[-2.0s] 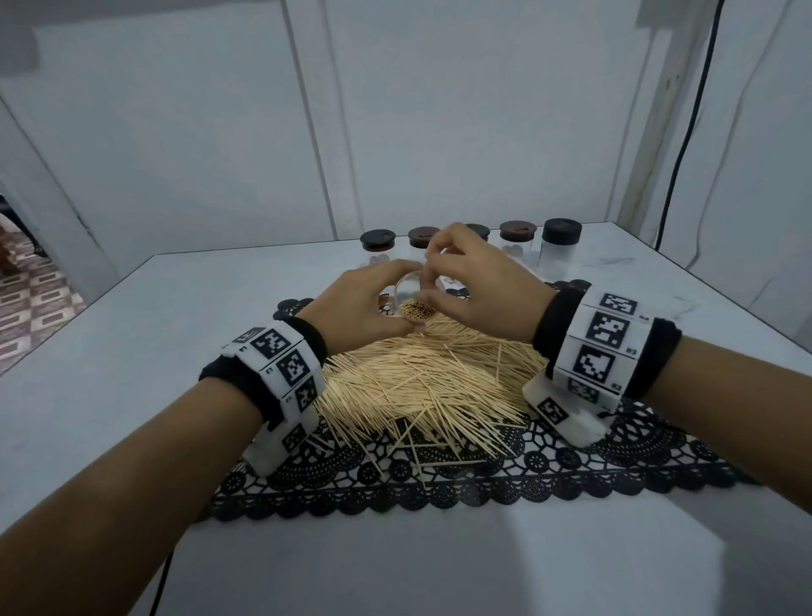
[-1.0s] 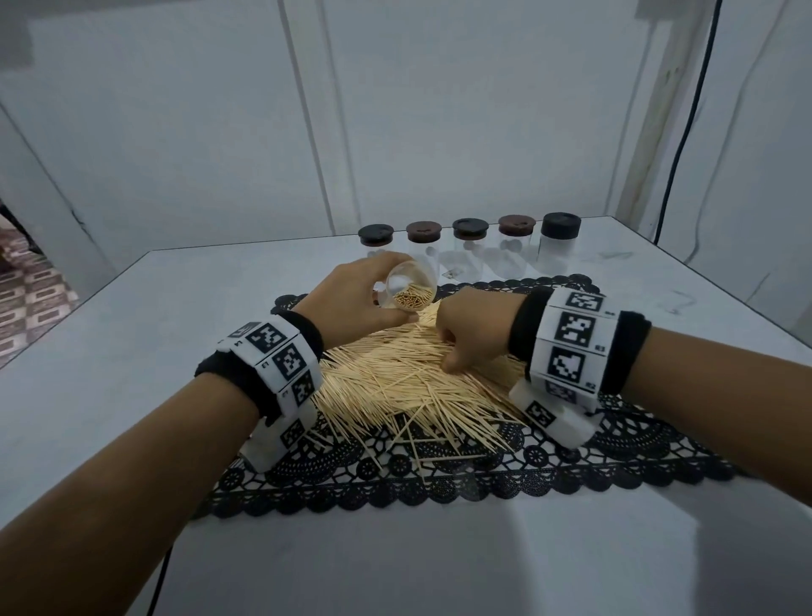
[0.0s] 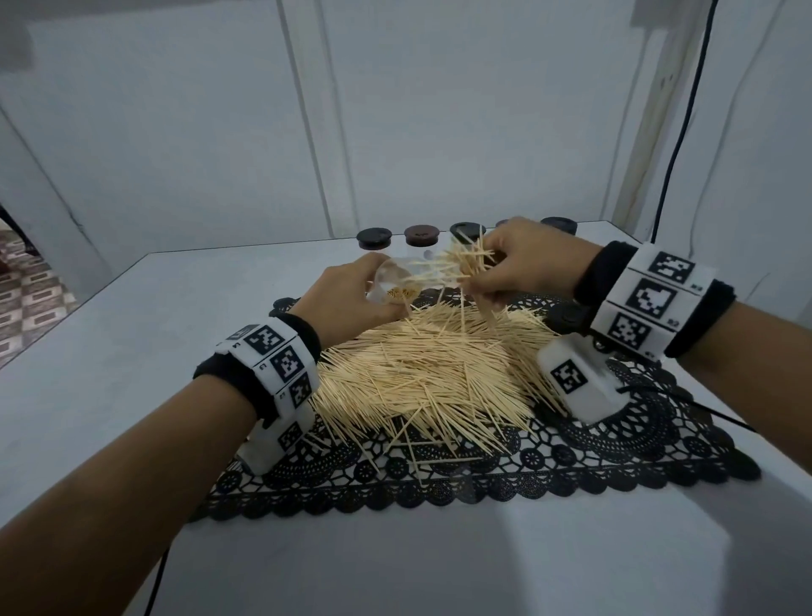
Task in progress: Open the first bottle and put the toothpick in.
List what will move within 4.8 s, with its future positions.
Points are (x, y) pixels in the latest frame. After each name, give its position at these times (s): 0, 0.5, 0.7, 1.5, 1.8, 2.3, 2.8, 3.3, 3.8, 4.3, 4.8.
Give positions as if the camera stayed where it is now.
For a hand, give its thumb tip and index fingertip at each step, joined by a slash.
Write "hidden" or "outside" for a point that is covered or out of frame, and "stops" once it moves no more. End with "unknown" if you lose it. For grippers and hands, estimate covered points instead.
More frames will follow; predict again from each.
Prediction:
clear open plastic bottle: (395, 285) (406, 299) (408, 299) (404, 303) (402, 303) (406, 298) (407, 300) (407, 296) stops
bunch of wooden toothpicks: (467, 264) (421, 221) (412, 247) (407, 295) (410, 298) (415, 301) (412, 302) hidden hidden hidden hidden
left hand: (412, 307)/(399, 261) (422, 329)/(410, 288) (421, 326)/(406, 291) (425, 324)/(418, 294) (424, 324)/(413, 286) (423, 319)/(421, 285) (427, 328)/(419, 289) (424, 319)/(416, 277) (424, 314)/(417, 264) (425, 317)/(416, 270) (427, 320)/(421, 277)
right hand: (458, 286)/(472, 287) (408, 234)/(412, 237) (403, 257)/(407, 262) (402, 295)/(405, 285) (419, 285)/(414, 285) (425, 290)/(427, 284) (424, 282)/(401, 269) (423, 277)/(408, 271) (427, 276)/(407, 268) (415, 296)/(399, 291) (418, 284)/(408, 281)

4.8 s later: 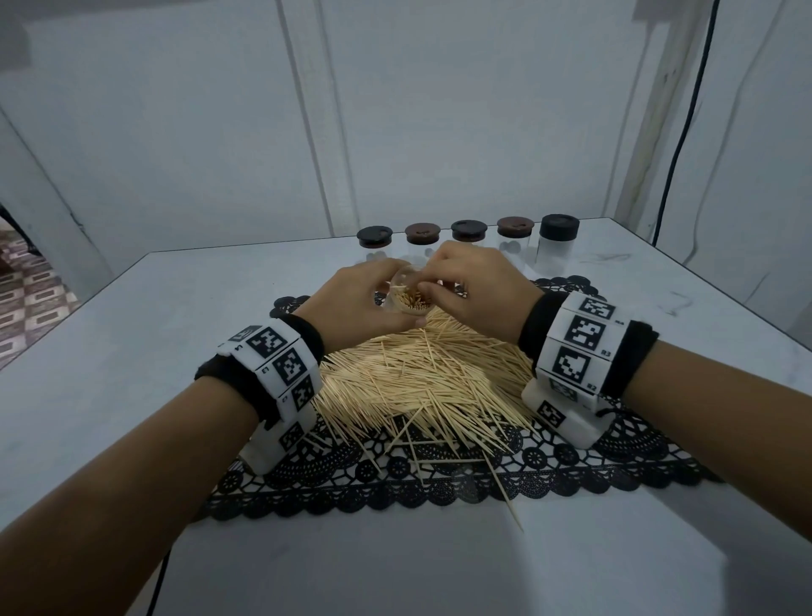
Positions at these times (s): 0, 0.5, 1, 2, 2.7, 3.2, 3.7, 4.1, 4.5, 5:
clear open plastic bottle: (405, 292) (406, 292) (401, 292) (408, 284) (408, 282) (406, 279) (407, 282) (407, 282) (396, 276) (399, 288)
bunch of wooden toothpicks: hidden hidden hidden hidden hidden hidden hidden hidden (472, 310) (477, 259)
left hand: (427, 319)/(421, 276) (426, 314)/(419, 268) (427, 319)/(421, 279) (427, 308)/(420, 258) (423, 308)/(419, 252) (421, 306)/(409, 252) (419, 309)/(411, 257) (421, 310)/(410, 258) (414, 301)/(399, 256) (417, 313)/(401, 274)
right hand: (418, 283)/(409, 280) (415, 280)/(402, 270) (400, 313)/(408, 295) (428, 269)/(415, 263) (442, 281)/(403, 277) (449, 242)/(442, 251) (468, 365)/(497, 345) (462, 346)/(487, 333) (477, 318)/(498, 312) (468, 279)/(475, 281)

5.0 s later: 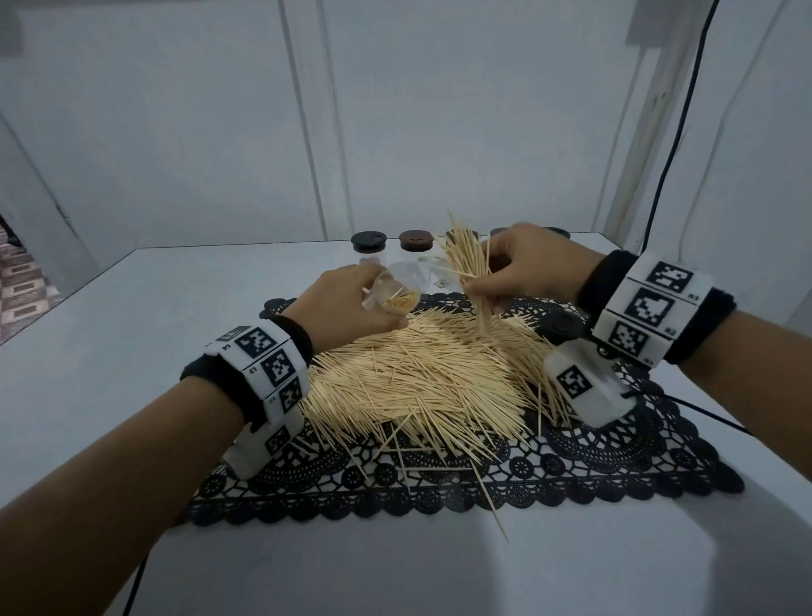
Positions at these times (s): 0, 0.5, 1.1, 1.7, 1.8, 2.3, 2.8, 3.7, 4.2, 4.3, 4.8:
clear open plastic bottle: (392, 293) (400, 302) (401, 303) (404, 308) (404, 307) (404, 303) (405, 297) (406, 302) (406, 301) (404, 300) (398, 303)
bunch of wooden toothpicks: (471, 268) (428, 210) (402, 274) (404, 297) (404, 296) (406, 296) (404, 292) hidden hidden hidden hidden
left hand: (410, 319)/(394, 280) (416, 328)/(404, 286) (418, 324)/(402, 298) (421, 330)/(415, 304) (422, 331)/(412, 305) (422, 326)/(415, 298) (421, 320)/(415, 284) (420, 328)/(412, 285) (422, 326)/(414, 281) (420, 324)/(415, 281) (416, 325)/(413, 300)
right hand: (461, 287)/(468, 289) (415, 231)/(414, 232) (388, 288)/(406, 303) (406, 283)/(414, 277) (411, 279)/(415, 274) (416, 275)/(415, 272) (422, 272)/(403, 258) (415, 274)/(407, 273) (411, 283)/(411, 284) (413, 282)/(407, 280) (395, 304)/(390, 295)

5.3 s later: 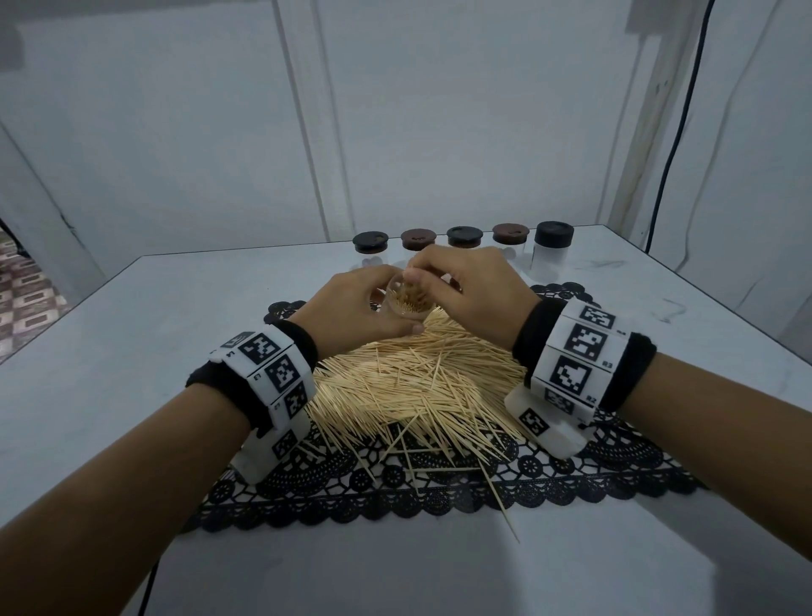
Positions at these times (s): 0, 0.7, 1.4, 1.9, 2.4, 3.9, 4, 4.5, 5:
left hand: (425, 325)/(417, 289) (424, 317)/(415, 272) (425, 314)/(415, 271) (420, 308)/(413, 258) (417, 310)/(411, 255) (417, 316)/(407, 259) stops
right hand: (407, 269)/(405, 273) (414, 271)/(407, 269) (430, 266)/(409, 268) (437, 277)/(407, 262) (433, 282)/(399, 261) (448, 251)/(432, 253) (445, 260)/(450, 271) (486, 370)/(508, 347) (465, 358)/(472, 345)

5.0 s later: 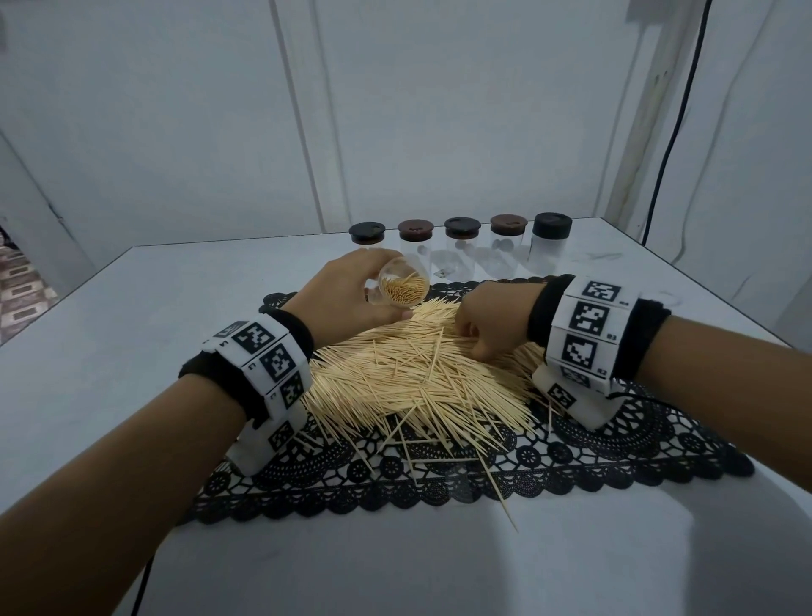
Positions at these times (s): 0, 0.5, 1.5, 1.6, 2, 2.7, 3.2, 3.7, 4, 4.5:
clear open plastic bottle: (402, 282) (394, 273) (404, 290) (404, 289) (405, 294) (411, 302) (411, 300) (410, 295) stops
bunch of wooden toothpicks: hidden (451, 323) (415, 208) (414, 224) (404, 255) (413, 287) (411, 292) (408, 286) (403, 280) (403, 282)
left hand: (411, 310)/(401, 252) (409, 300)/(395, 251) (420, 313)/(403, 274) (421, 313)/(404, 275) (422, 318)/(398, 293) (427, 326)/(418, 296) (428, 326)/(416, 291) (427, 320)/(419, 290) (430, 318)/(420, 287) (425, 325)/(421, 294)
right hand: (463, 349)/(469, 337) (459, 335)/(476, 325) (402, 226)/(406, 227) (404, 241)/(406, 239) (390, 266)/(400, 276) (411, 273)/(421, 274) (427, 260)/(428, 257) (423, 269)/(399, 258) (415, 274)/(416, 277) (387, 304)/(391, 262)

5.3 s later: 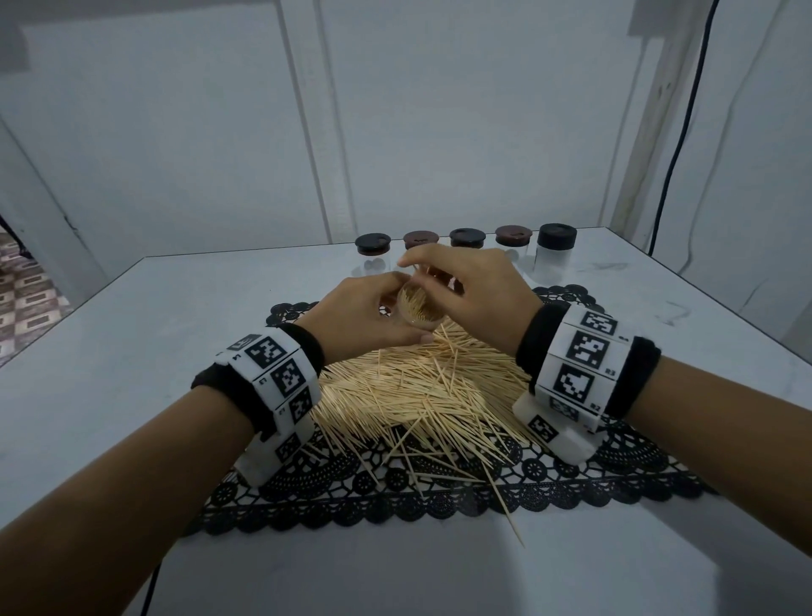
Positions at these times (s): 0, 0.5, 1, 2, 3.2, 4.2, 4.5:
clear open plastic bottle: (417, 307) (408, 293) stops
bunch of wooden toothpicks: (415, 302) (407, 287) hidden hidden hidden hidden hidden
left hand: (434, 333)/(427, 288) (430, 314)/(418, 271) (428, 311)/(419, 268) (429, 312)/(419, 268) (424, 316)/(420, 259) (424, 321)/(412, 265) (422, 318)/(409, 266)
right hand: (418, 269)/(400, 256) (422, 273)/(407, 266) (434, 284)/(407, 277) (445, 278)/(413, 268) (438, 287)/(395, 282) (459, 366)/(465, 352) (459, 355)/(477, 349)

